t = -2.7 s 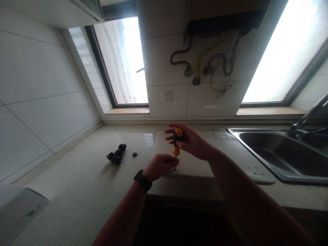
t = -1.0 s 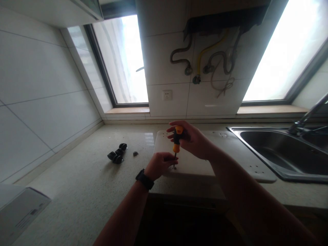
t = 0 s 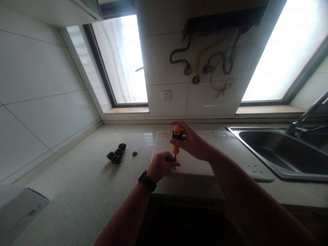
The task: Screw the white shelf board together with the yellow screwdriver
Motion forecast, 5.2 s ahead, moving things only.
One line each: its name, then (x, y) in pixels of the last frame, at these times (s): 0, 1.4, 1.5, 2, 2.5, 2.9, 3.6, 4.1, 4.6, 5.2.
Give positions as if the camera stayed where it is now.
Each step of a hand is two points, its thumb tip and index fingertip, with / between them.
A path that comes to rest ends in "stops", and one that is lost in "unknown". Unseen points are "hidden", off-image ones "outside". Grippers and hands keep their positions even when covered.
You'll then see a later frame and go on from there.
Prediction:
left hand: (182, 165)/(173, 164) (179, 166)/(179, 160) (178, 165)/(179, 163) (181, 164)/(173, 164) (181, 164)/(172, 163) (182, 165)/(172, 163) (178, 164)/(177, 163) (179, 166)/(178, 162) (182, 164)/(175, 165) (183, 164)/(174, 164)
right hand: (170, 141)/(170, 126) (173, 143)/(170, 127) (174, 143)/(170, 127) (170, 141)/(169, 127) (170, 141)/(170, 128) (171, 140)/(170, 128) (179, 141)/(169, 126) (173, 144)/(172, 127) (170, 145)/(171, 129) (172, 141)/(172, 127)

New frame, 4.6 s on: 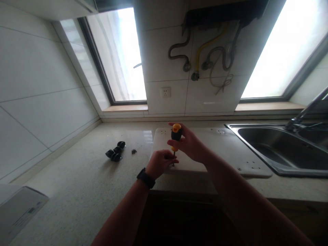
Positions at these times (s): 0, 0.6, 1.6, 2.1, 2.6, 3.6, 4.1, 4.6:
yellow and black screwdriver: (175, 142) (175, 141) (175, 142) (175, 141) (174, 140) (178, 142) (179, 145) (198, 182)
left hand: (180, 161)/(174, 162) (181, 161)/(172, 161) (181, 162)/(172, 161) (177, 162)/(179, 157) (178, 160)/(176, 159) (180, 161)/(177, 160) (180, 163)/(179, 162) (173, 175)/(176, 160)
right hand: (168, 142)/(169, 127) (170, 139)/(170, 124) (173, 141)/(169, 124) (169, 136)/(173, 129) (175, 139)/(171, 123) (177, 140)/(175, 126) (176, 147)/(181, 134) (204, 192)/(207, 185)

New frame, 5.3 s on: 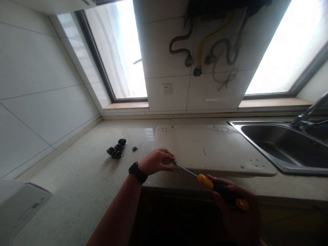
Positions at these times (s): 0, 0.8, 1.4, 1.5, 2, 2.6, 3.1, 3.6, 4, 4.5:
yellow and black screwdriver: (213, 185) (211, 171) (212, 164) (211, 164) (211, 164) (211, 164) (200, 153) (171, 140) (173, 139) (175, 139)
left hand: (175, 172)/(177, 161) (175, 172)/(177, 161) (143, 150)/(149, 150) (147, 150)/(152, 151) (148, 149)/(155, 154) (148, 150)/(155, 155) (148, 150)/(155, 155) (160, 150)/(164, 143) (176, 151)/(178, 149) (181, 154)/(177, 147)
right hand: (217, 194)/(230, 189) (214, 175)/(225, 168) (218, 166)/(228, 159) (217, 165)/(226, 159) (215, 164)/(225, 159) (216, 166)/(226, 159) (204, 152)/(210, 144) (168, 135)/(168, 126) (174, 132)/(164, 121) (171, 134)/(171, 118)

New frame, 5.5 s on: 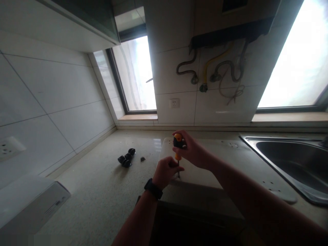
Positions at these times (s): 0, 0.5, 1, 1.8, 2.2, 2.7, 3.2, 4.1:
left hand: (186, 169)/(176, 169) (185, 170)/(179, 166) (180, 178)/(183, 175) (179, 178)/(181, 167) (178, 178)/(179, 164) (172, 179)/(176, 170) (178, 171)/(182, 168) (186, 171)/(177, 172)
right hand: (173, 149)/(174, 137) (177, 151)/(175, 136) (178, 152)/(175, 137) (180, 151)/(177, 136) (181, 150)/(178, 135) (181, 150)/(179, 136) (180, 147)/(182, 135) (173, 153)/(177, 142)

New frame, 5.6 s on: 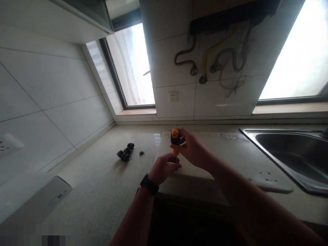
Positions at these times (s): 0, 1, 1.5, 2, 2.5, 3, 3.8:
right hand: (172, 146)/(172, 134) (175, 145)/(174, 133) (175, 143)/(172, 129) (175, 143)/(172, 129) (175, 145)/(172, 130) (172, 144)/(169, 127) (174, 143)/(169, 128)

